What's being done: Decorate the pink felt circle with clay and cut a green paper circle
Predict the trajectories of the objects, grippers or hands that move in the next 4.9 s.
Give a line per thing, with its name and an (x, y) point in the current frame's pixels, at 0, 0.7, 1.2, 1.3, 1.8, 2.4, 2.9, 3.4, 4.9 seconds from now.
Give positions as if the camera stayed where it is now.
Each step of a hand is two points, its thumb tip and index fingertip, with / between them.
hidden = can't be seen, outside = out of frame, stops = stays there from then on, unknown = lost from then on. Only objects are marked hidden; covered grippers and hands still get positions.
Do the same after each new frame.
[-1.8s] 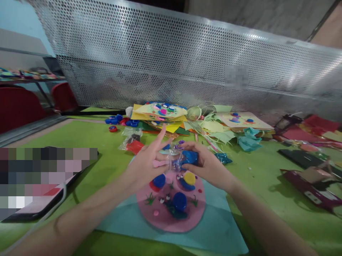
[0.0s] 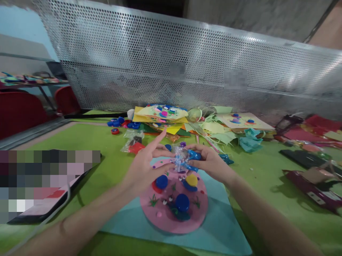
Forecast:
bag of blue clay: (190, 156) (187, 161) (187, 159) (187, 160) (184, 162) (183, 166) (185, 165) (186, 170) (191, 158)
left hand: (174, 160)/(166, 130) (174, 166)/(171, 135) (177, 162)/(163, 129) (176, 162)/(163, 128) (171, 161)/(156, 126) (173, 164)/(153, 131) (173, 163)/(153, 130) (173, 158)/(149, 128) (166, 144)/(161, 138)
right hand: (186, 164)/(183, 150) (181, 171)/(179, 154) (180, 169)/(179, 152) (179, 169)/(178, 152) (183, 158)/(187, 162) (180, 164)/(188, 167) (182, 163)/(191, 163) (179, 172)/(180, 154) (184, 161)/(185, 147)

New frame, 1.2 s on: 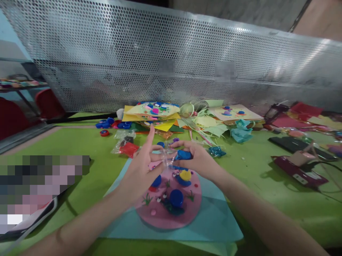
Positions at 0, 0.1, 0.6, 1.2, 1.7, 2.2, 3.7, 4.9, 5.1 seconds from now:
bag of blue clay: (181, 155) (180, 156) (178, 158) (177, 162) (178, 161) (179, 166) (184, 154) (178, 174) (179, 178)
left hand: (168, 159)/(152, 127) (167, 159)/(152, 126) (162, 159)/(145, 125) (165, 162)/(142, 130) (164, 160)/(142, 129) (164, 156)/(137, 127) (156, 142)/(151, 137) (162, 159)/(162, 169) (164, 163)/(166, 171)
right hand: (172, 166)/(171, 149) (171, 166)/(169, 149) (175, 155)/(179, 158) (171, 161)/(180, 163) (173, 160)/(183, 158) (170, 169)/(171, 151) (176, 157)/(176, 144) (174, 156)/(175, 163) (170, 164)/(175, 167)

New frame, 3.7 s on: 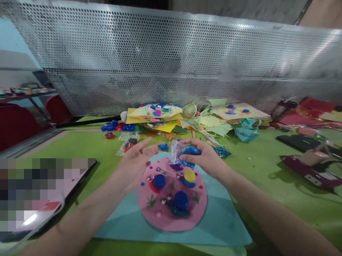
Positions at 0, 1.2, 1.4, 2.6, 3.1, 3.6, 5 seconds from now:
bag of blue clay: (187, 154) (181, 175) (183, 179) (183, 173) (186, 147) stops
left hand: (158, 144)/(154, 138) (165, 160)/(165, 171) (167, 164)/(170, 172) (167, 161)/(169, 156) (162, 155)/(148, 128) (163, 154)/(144, 127) (171, 170)/(176, 150)
right hand: (179, 158)/(179, 145) (177, 157)/(178, 164) (173, 165)/(178, 168) (178, 156)/(179, 159) (193, 141)/(194, 128) (195, 141)/(195, 130) (193, 144)/(193, 131)

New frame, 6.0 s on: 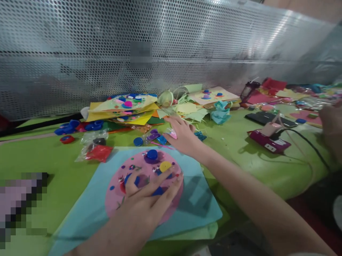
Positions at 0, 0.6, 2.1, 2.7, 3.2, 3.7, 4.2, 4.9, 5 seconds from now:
bag of dark teal clay: (200, 136) (200, 136) (200, 136) (200, 136) (200, 136) (200, 136) (200, 136) (191, 135) (190, 131)
left hand: (147, 202)/(178, 183) (152, 213)/(176, 179) (124, 169)/(135, 148) (123, 163)/(140, 146) (116, 157)/(125, 144) (116, 160)/(127, 146) (115, 159)/(127, 148) (110, 156)/(122, 147) (100, 152)/(112, 142)
right hand: (165, 133)/(163, 120) (165, 133)/(164, 118) (167, 135)/(164, 126) (169, 141)/(164, 136) (176, 137)/(171, 134) (182, 136)/(178, 133) (195, 129)/(197, 134) (191, 135)/(190, 130) (189, 133)/(188, 127)

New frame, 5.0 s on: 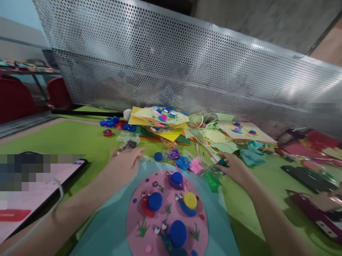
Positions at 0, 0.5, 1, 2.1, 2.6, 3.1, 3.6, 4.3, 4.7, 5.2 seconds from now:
bag of dark teal clay: (221, 165) (213, 167) stops
bag of green clay: (213, 182) (213, 182) (213, 182) (213, 182) (213, 182) (213, 182) (213, 182) (213, 183) (223, 162) (182, 181)
bag of red clay: (131, 155) (134, 159) (143, 161) (144, 150) (144, 150) (142, 154) stops
left hand: (134, 156)/(144, 148) (127, 151)/(121, 151) (135, 149)/(133, 155) (140, 153)/(139, 160) (138, 157)/(143, 156) (139, 157)/(139, 163) (145, 157)/(143, 162) (148, 160)/(145, 164) (151, 157)/(151, 160) (168, 177)/(166, 183)
right hand: (215, 164)/(215, 156) (213, 159)/(213, 153) (212, 159)/(210, 155) (197, 165)/(194, 160) (197, 167)/(194, 163) (213, 161)/(207, 156) (203, 164)/(202, 164) (208, 173)/(216, 175) (216, 164)/(216, 159) (181, 187)/(178, 174)

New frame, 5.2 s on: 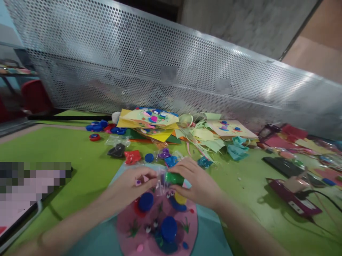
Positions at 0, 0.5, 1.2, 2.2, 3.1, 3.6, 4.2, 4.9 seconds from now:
bag of dark teal clay: (205, 163) (205, 163) (204, 162) (163, 169) (167, 196) (171, 191) (169, 193) (186, 165)
bag of green clay: (172, 178) (189, 163) (189, 163) (189, 163) (189, 163) (189, 163) (189, 163) hidden
left hand: (159, 176)/(158, 182) (159, 172)/(157, 181) (155, 172)/(157, 179) (166, 181)/(162, 194) (159, 196)/(145, 207) (160, 186)/(156, 149) (156, 184)/(144, 140) (150, 162)/(131, 141)
right hand: (172, 185)/(169, 173) (207, 169)/(202, 160) (207, 163)/(205, 168) (176, 184)/(164, 186) (175, 195)/(167, 166) (176, 191)/(170, 177) (173, 193)/(167, 178) (180, 170)/(183, 159)

